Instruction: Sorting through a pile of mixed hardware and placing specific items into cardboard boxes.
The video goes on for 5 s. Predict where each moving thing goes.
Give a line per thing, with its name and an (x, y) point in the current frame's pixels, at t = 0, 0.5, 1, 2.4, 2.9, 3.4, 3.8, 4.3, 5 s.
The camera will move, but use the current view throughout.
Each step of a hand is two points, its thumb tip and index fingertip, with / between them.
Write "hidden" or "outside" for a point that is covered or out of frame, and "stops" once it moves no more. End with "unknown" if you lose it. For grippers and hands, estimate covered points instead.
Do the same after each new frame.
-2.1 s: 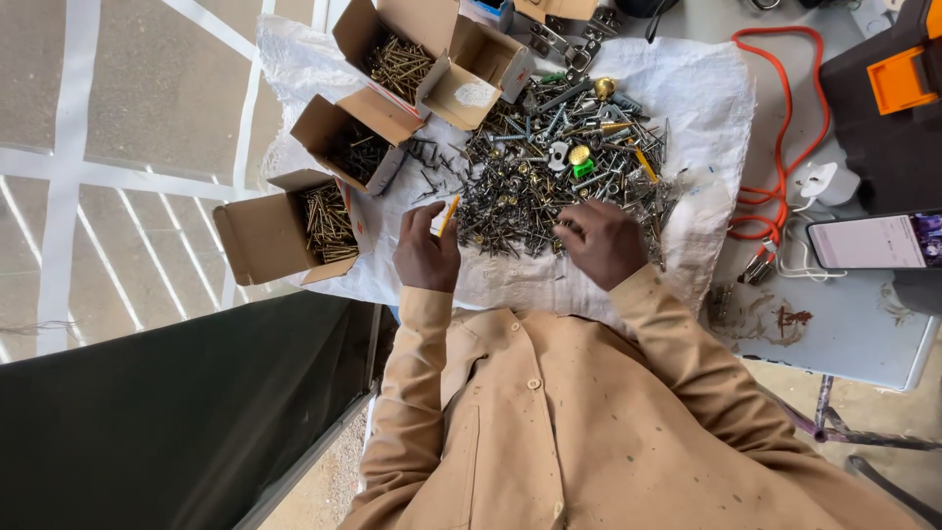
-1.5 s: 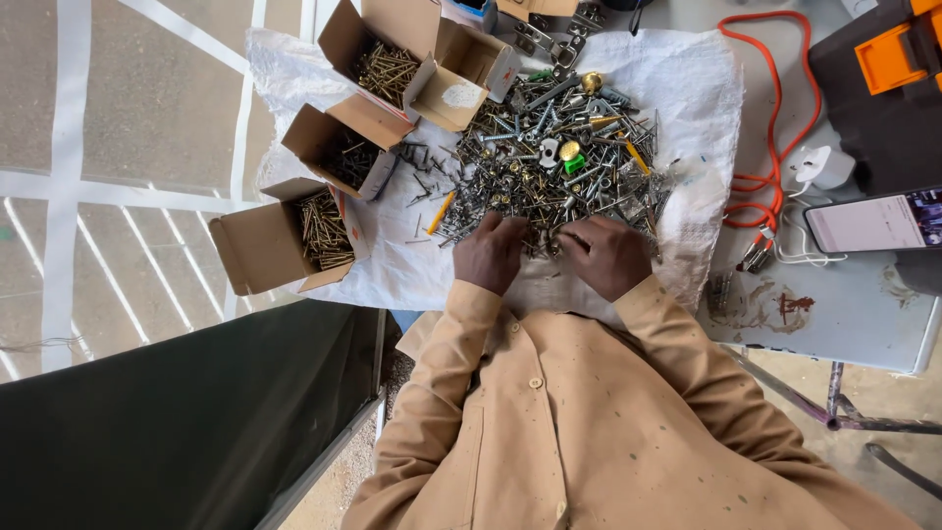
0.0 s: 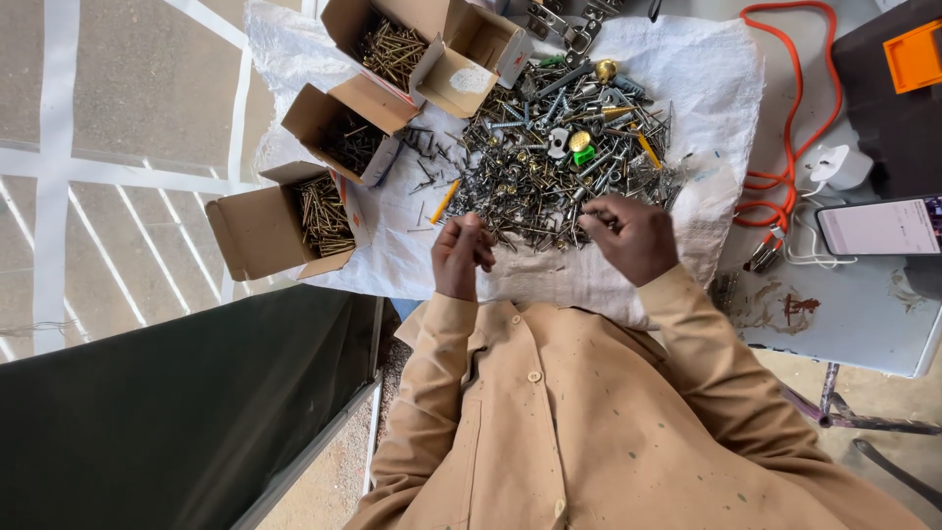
left hand: (470, 216)/(483, 222) (482, 227)/(492, 231) (562, 222)/(578, 203) (506, 217)/(524, 191) (487, 199)/(495, 179) (481, 218)/(490, 205) (492, 232)/(492, 216) (486, 234)/(484, 219) (500, 239)/(497, 219)
right hand: (585, 215)/(583, 209) (586, 216)/(574, 191) (622, 206)/(630, 186) (567, 234)/(567, 227) (578, 214)/(580, 209) (587, 208)/(580, 203) (597, 207)/(595, 198) (559, 208)/(574, 201) (562, 222)/(558, 219)

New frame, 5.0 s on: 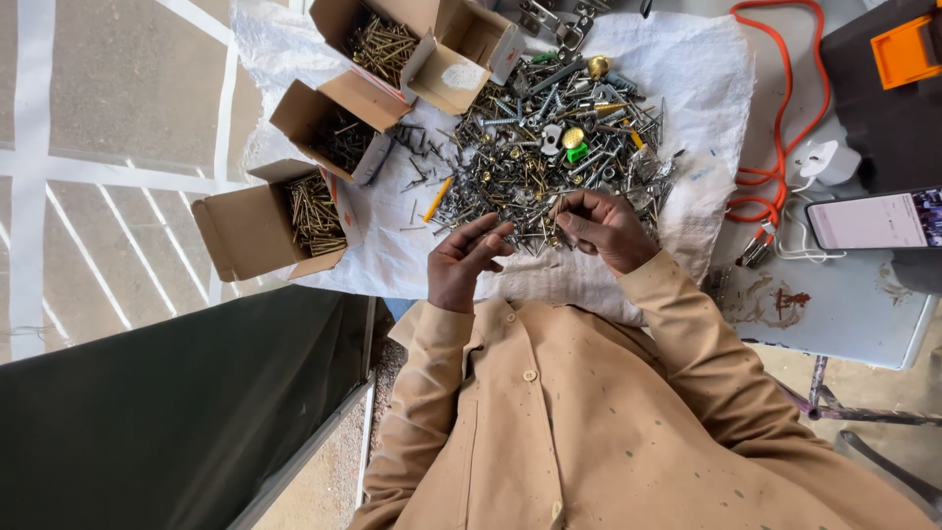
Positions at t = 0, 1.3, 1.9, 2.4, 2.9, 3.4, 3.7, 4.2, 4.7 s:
few small brass screws: (496, 233) (521, 229) (528, 234) (536, 237) (529, 231) (525, 229) (525, 231) (529, 240) (514, 230)
left hand: (497, 237)/(494, 216) (520, 231)/(514, 219) (530, 239)/(524, 225) (530, 259)/(540, 243) (521, 230)/(514, 210) (531, 236)/(519, 197) (525, 238)/(518, 204) (532, 239)/(549, 228) (508, 224)/(524, 219)
right hand: (559, 219)/(555, 215) (571, 201)/(573, 191) (565, 210)/(563, 204) (539, 237)/(534, 220) (541, 242)/(534, 227) (531, 244)/(530, 227) (521, 245)/(519, 245) (526, 248)/(522, 250) (612, 237)/(627, 242)

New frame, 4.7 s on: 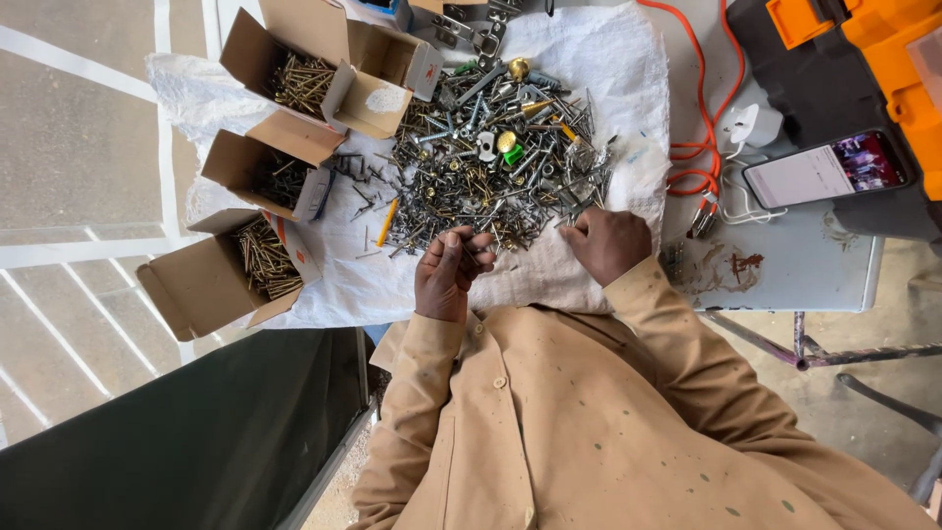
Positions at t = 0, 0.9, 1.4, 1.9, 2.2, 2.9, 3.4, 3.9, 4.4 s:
left hand: (452, 238)/(468, 230) (454, 241)/(466, 227) (480, 251)/(484, 225) (473, 241)/(489, 226) (470, 240)/(483, 226) (449, 241)/(463, 225) (442, 244)/(454, 227) stops
right hand: (562, 232)/(577, 234) (517, 249)/(513, 244) (488, 257)/(489, 255) (523, 236)/(529, 234) (591, 219)/(600, 212) (488, 246)/(486, 215) (541, 216)/(537, 198) (548, 216)/(544, 210) (548, 216)/(555, 206)

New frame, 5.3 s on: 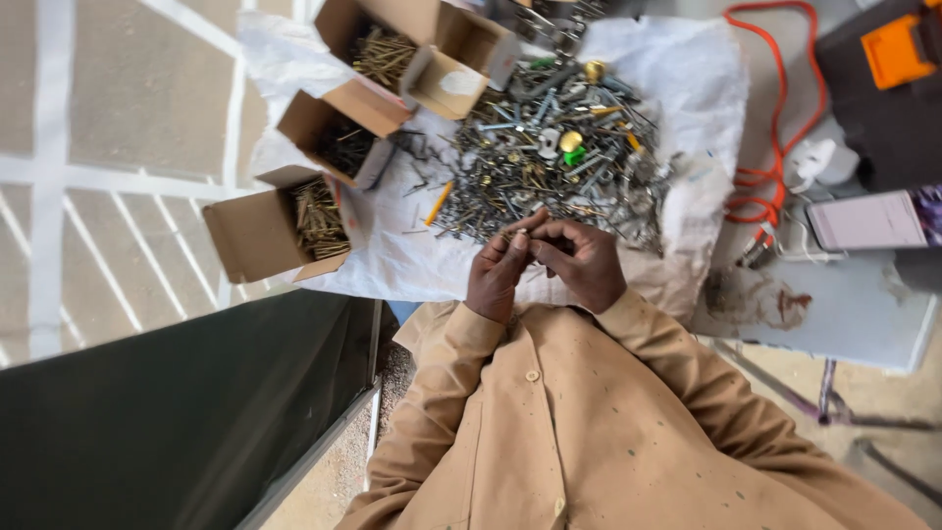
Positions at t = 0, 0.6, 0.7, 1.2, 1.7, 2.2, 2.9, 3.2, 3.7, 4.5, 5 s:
few small brass screws: (518, 233) (496, 231) (490, 231) (443, 222) hidden hidden hidden hidden hidden hidden hidden
left hand: (521, 234)/(535, 212) (502, 233)/(516, 216) (494, 234)/(508, 217) (449, 240)/(450, 209) (437, 256)/(448, 241) (488, 240)/(494, 229) (475, 241)/(478, 234) (475, 228)/(480, 219) (502, 198)/(503, 188) (483, 197)/(475, 177) (481, 194)/(474, 175)
right hand: (528, 240)/(532, 232) (509, 239)/(511, 255) (503, 236)/(499, 255) (452, 232)/(459, 258) (369, 62)/(375, 45) (561, 190)/(563, 190) (492, 169)/(497, 147) (473, 212)/(457, 192) (558, 180)/(569, 164) (472, 138)/(472, 126) (509, 181)/(504, 163)

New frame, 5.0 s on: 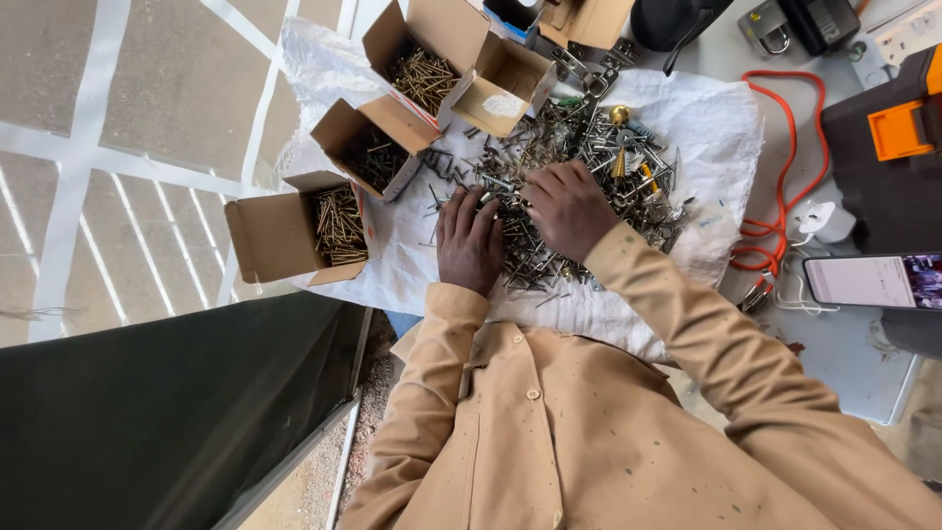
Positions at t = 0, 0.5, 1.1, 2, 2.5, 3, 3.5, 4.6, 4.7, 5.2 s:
handful of brass screws: hidden hidden hidden hidden (539, 223) (536, 226) (535, 234) (539, 240) (536, 243) (507, 257)
left hand: (501, 218)/(497, 199) (496, 217)/(486, 198) (497, 216)/(486, 197) (496, 215)/(486, 197) (494, 214)/(486, 197) (544, 243)/(525, 219) (528, 241)/(516, 217) (545, 256)/(537, 249) (529, 255)/(530, 244) (480, 236)/(521, 228)
right hand: (528, 208)/(525, 191) (571, 184)/(571, 178) (550, 196)/(552, 181) (534, 198)/(538, 182) (544, 225)/(538, 220) (539, 230)/(533, 217) (545, 236)/(533, 222) (539, 230)/(538, 224) (538, 232)/(540, 225) (529, 232)/(530, 225)

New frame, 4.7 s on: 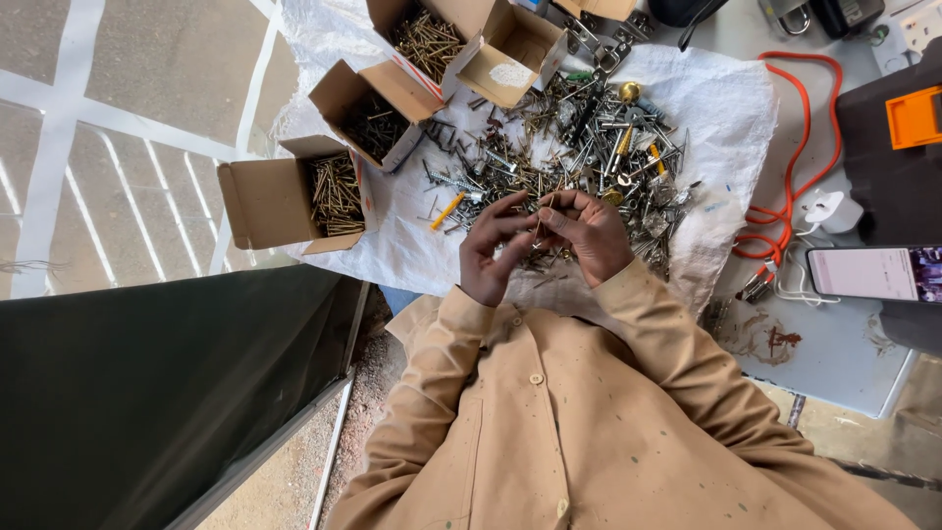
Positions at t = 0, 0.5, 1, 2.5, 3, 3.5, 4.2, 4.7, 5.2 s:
handful of brass screws: (537, 221) (507, 236) (506, 234) (498, 245) (496, 252) (485, 252) (498, 249) (487, 257) (486, 256)
left hand: (530, 232)/(532, 221) (480, 213)/(523, 207) (479, 208)/(527, 205) (479, 219)/(505, 235) (479, 222)/(501, 240) (476, 230)/(494, 238) (489, 224)/(513, 235) (464, 218)/(487, 245) (473, 221)/(490, 239)
right hand: (540, 210)/(542, 204) (532, 208)/(532, 201) (510, 235)/(510, 220) (555, 216)/(548, 217) (532, 202)/(532, 204) (516, 192)/(517, 186) (550, 201)/(547, 192) (536, 214)/(540, 208) (549, 219)/(549, 213)

